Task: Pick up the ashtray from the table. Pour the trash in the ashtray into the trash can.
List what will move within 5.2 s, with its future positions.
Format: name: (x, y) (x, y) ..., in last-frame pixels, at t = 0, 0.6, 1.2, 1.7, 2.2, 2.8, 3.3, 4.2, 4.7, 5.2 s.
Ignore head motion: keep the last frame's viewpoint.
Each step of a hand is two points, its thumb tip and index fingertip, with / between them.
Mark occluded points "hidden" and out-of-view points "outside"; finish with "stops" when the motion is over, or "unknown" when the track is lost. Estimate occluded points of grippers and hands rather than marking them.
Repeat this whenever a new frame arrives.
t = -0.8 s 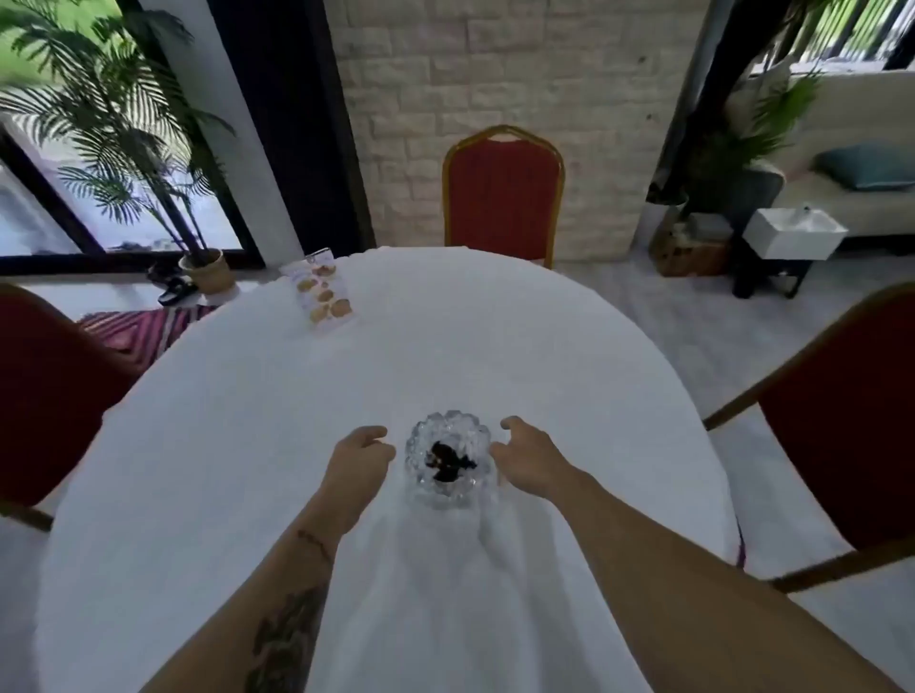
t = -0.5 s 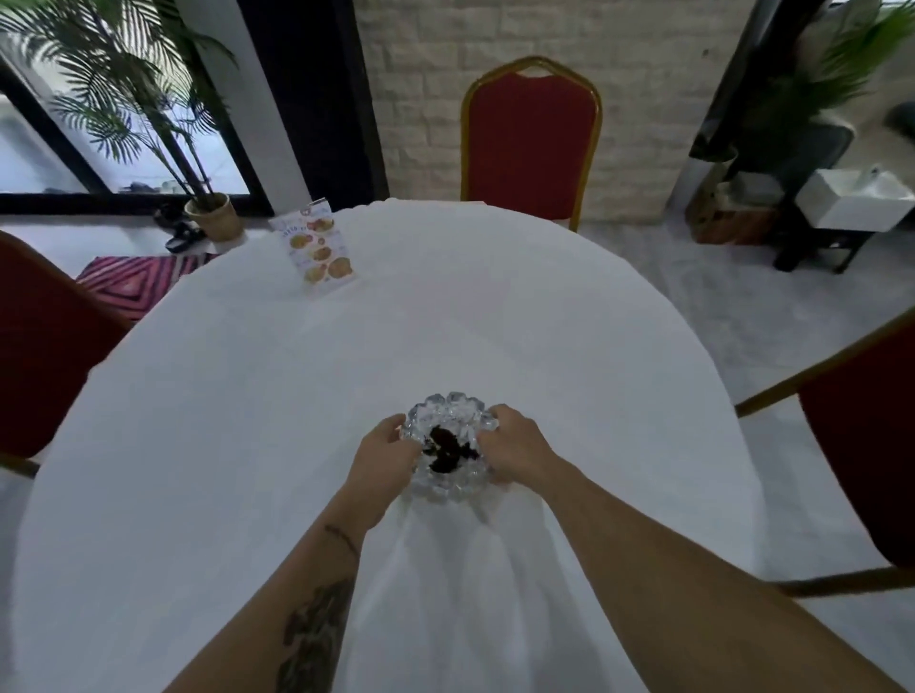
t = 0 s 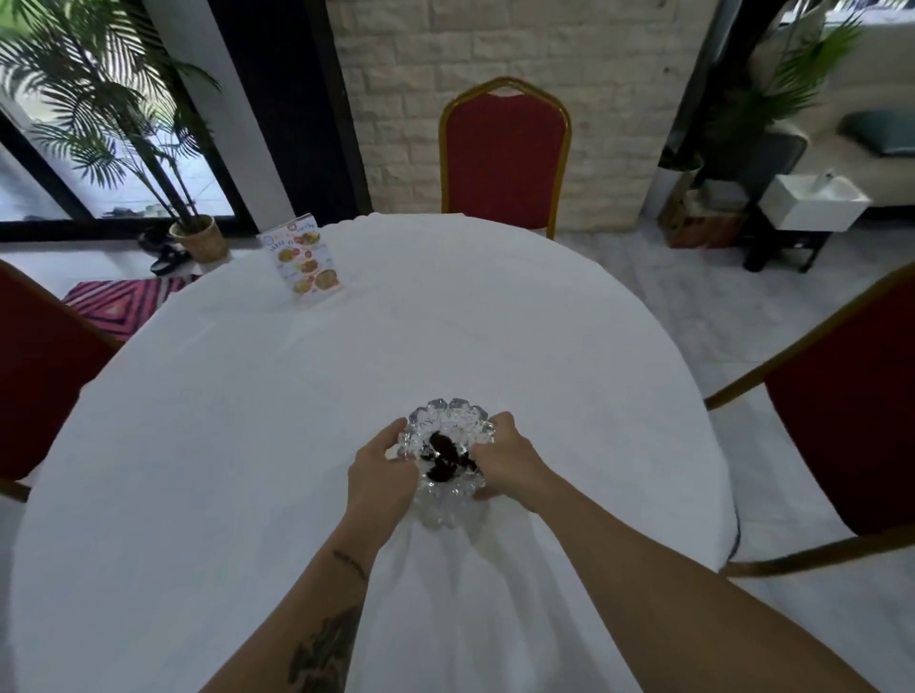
clear glass ashtray: (446, 449) (594, 679) outside outside outside outside outside outside outside outside
left hand: (409, 467)/(413, 423) outside/(571, 645) outside outside outside/(610, 690) outside/(610, 671) outside/(616, 672) outside outside outside
right hand: (478, 452)/(482, 432) (623, 644)/(640, 626) outside outside outside outside outside outside outside outside

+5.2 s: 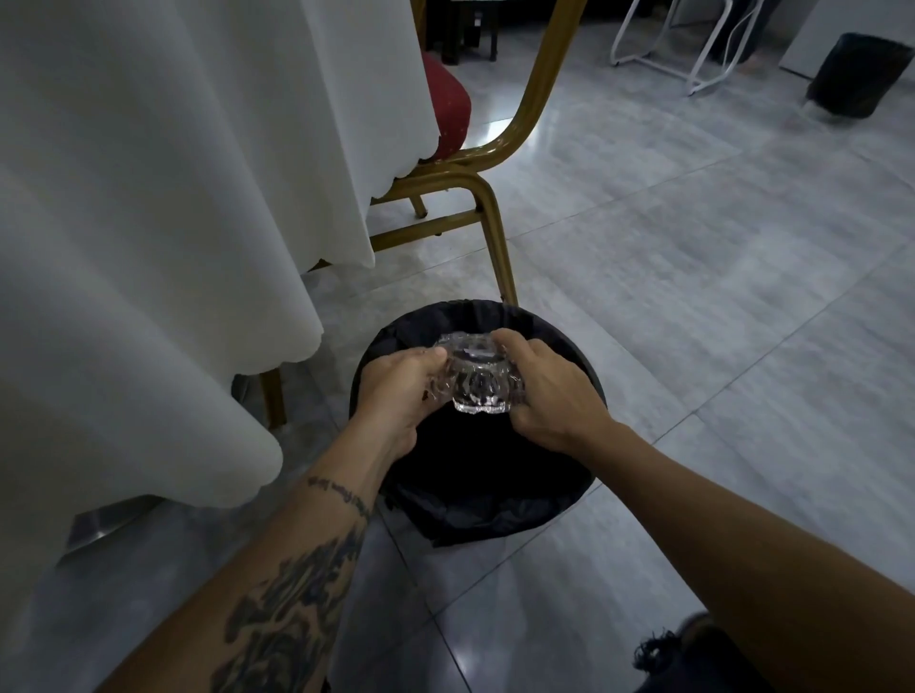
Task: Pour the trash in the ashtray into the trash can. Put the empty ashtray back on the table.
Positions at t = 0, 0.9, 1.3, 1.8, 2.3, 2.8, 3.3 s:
clear glass ashtray: (478, 373) (500, 371) (491, 378) (505, 297) hidden hidden hidden
left hand: (443, 357)/(450, 356) (400, 400)/(374, 344) (390, 399)/(374, 346) (429, 245)/(424, 227) unknown
right hand: (502, 393)/(494, 330) (515, 393)/(510, 391) (512, 392)/(513, 387) (543, 320)/(536, 309) unknown

